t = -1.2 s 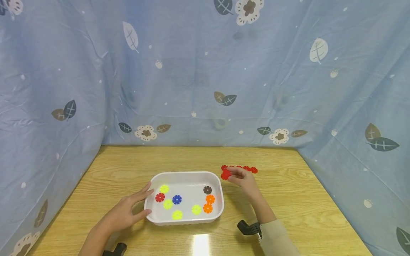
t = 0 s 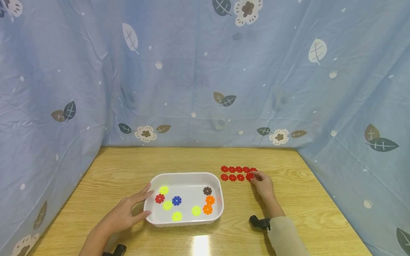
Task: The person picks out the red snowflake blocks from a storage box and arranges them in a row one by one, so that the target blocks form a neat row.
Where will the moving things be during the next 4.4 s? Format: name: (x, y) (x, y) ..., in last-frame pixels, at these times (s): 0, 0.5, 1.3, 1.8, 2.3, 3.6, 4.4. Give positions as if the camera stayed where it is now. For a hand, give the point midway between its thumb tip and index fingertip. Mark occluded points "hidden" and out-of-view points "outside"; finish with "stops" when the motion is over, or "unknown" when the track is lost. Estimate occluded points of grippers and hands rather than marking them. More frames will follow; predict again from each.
right hand: (253, 176) (253, 176) (236, 173) (204, 181) (171, 191) (159, 201) (159, 201)

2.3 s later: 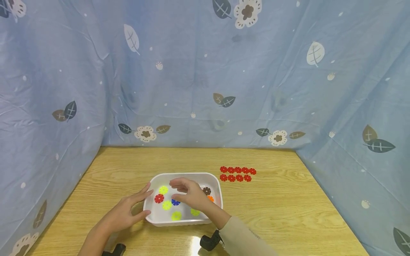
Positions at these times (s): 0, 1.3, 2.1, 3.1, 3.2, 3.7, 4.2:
red snowflake block: (159, 198) (159, 200) (162, 197) (197, 175) (205, 174) (242, 169) (256, 174)
right hand: (171, 190) (158, 201) (158, 201) (197, 176) (206, 174) (245, 171) (259, 174)

